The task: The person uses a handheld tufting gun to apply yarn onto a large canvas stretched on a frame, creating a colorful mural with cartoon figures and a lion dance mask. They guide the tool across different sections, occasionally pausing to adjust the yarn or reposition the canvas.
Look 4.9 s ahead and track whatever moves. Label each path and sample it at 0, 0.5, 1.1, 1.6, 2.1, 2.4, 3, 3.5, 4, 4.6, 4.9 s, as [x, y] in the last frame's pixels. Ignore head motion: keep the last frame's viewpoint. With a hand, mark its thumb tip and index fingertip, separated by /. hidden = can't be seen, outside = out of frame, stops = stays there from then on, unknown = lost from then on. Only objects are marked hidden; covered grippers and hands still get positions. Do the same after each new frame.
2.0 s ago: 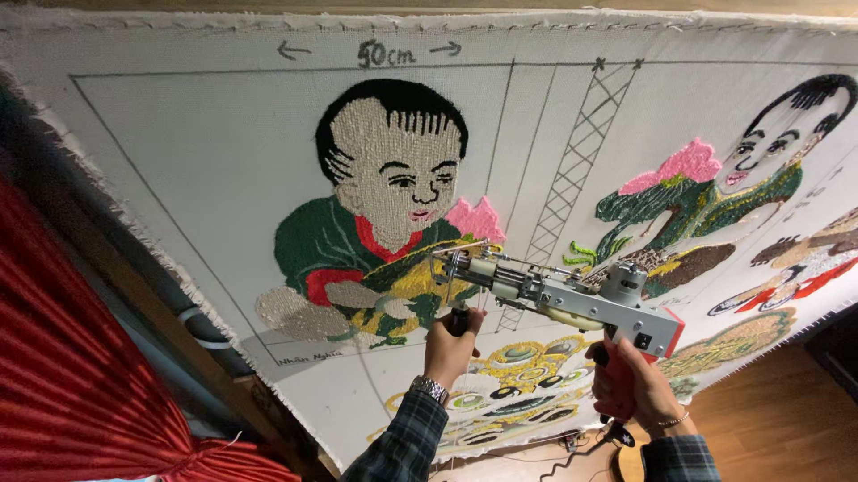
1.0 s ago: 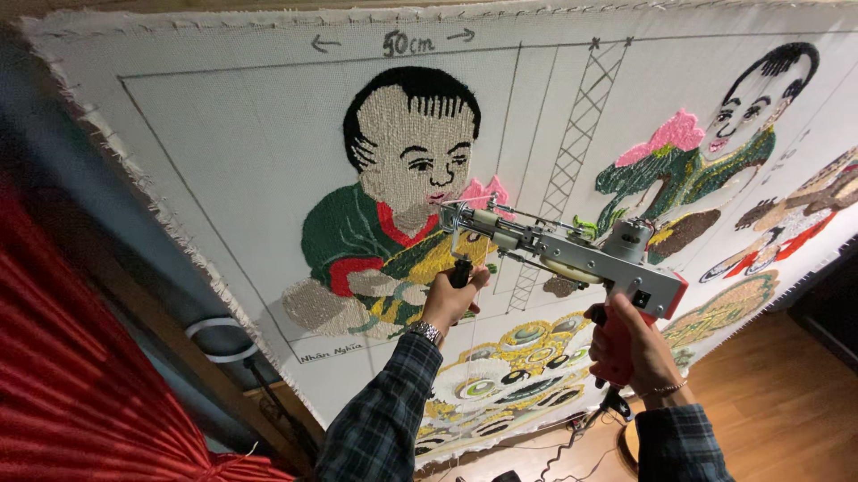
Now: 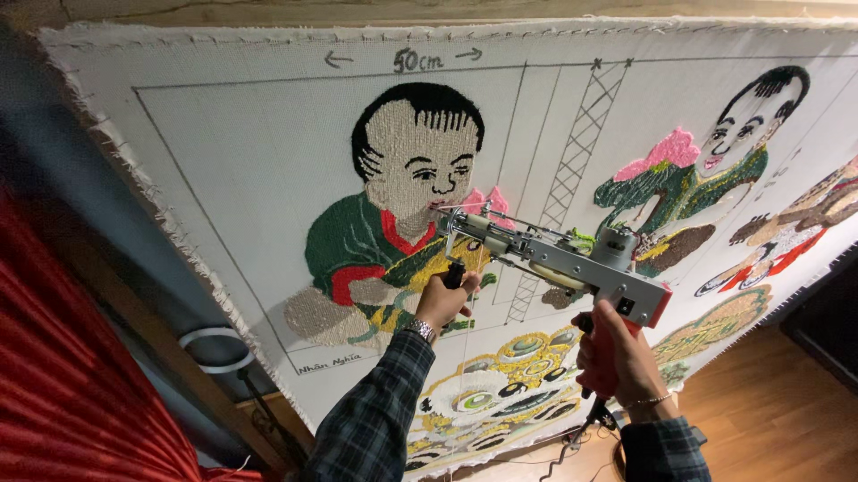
gray and red tufting gun: [579, 269] [554, 270] [529, 270] [532, 269] [537, 271] [550, 277] [584, 277] [574, 275] [565, 272] [516, 270] [513, 267]
left hand: [478, 276]/[478, 280] [460, 269]/[461, 276] [446, 257]/[440, 272] [447, 254]/[441, 269] [449, 254]/[444, 268] [467, 266]/[461, 253] [489, 280]/[489, 279] [480, 277]/[481, 284] [474, 274]/[475, 278] [449, 255]/[450, 254] [445, 251]/[448, 252]
right hand: [603, 305]/[588, 328] [565, 306]/[557, 319] [533, 320]/[544, 333] [534, 318]/[546, 340] [537, 317]/[551, 342] [557, 319]/[550, 325] [613, 319]/[579, 323] [599, 313]/[568, 323] [587, 310]/[563, 319] [526, 321]/[534, 305] [520, 320]/[528, 306]

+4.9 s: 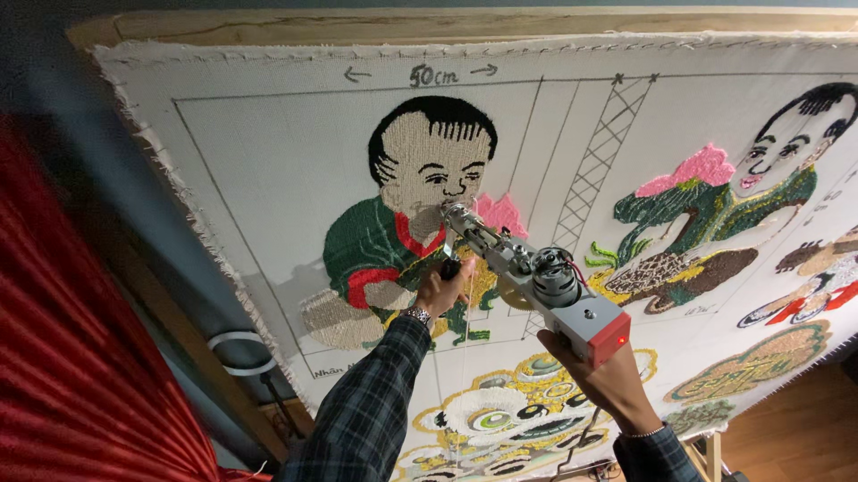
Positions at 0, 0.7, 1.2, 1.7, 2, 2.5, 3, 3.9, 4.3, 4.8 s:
gray and red tufting gun: [539, 281] [544, 284] [613, 293] [618, 296] [628, 298] [612, 303] [610, 302] [610, 302] [609, 303] [569, 280]
left hand: [471, 262]/[475, 263] [474, 261]/[477, 261] [513, 288]/[516, 286] [522, 289]/[517, 274] [524, 291]/[526, 294] [510, 301]/[512, 306] [508, 304]/[508, 311] [516, 300]/[509, 304] [513, 301]/[507, 302] [497, 276]/[492, 282]
right hand: [543, 335]/[552, 321] [547, 343]/[556, 328] [633, 340]/[605, 333] [645, 348]/[607, 343] [661, 351]/[615, 345] [637, 349]/[597, 351] [637, 350]/[596, 355] [639, 350]/[601, 357] [634, 347]/[593, 354] [581, 332]/[583, 327]

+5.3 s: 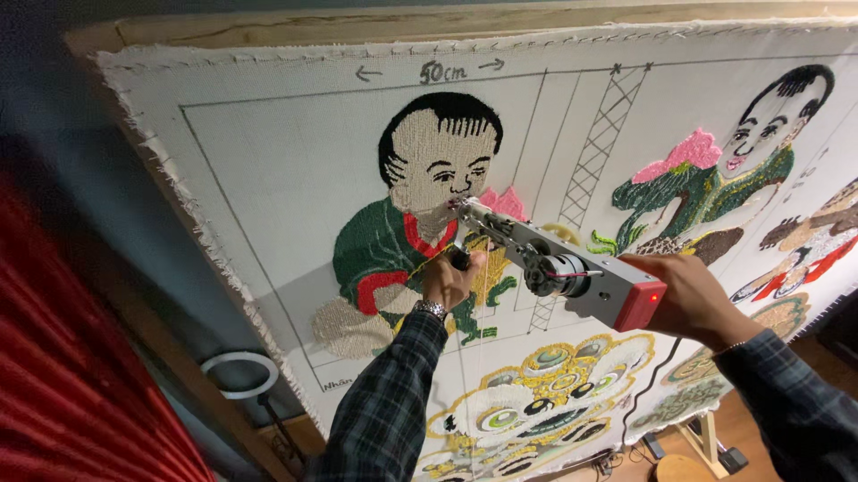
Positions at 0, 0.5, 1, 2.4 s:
gray and red tufting gun: [556, 261] [563, 262] [563, 267] [633, 298]
left hand: [483, 257]/[472, 266] [480, 254]/[467, 268] [483, 257]/[472, 263] [462, 227]/[452, 231]
right hand: [612, 313]/[611, 266] [616, 311]/[613, 260] [606, 321]/[608, 280] [659, 344]/[633, 338]

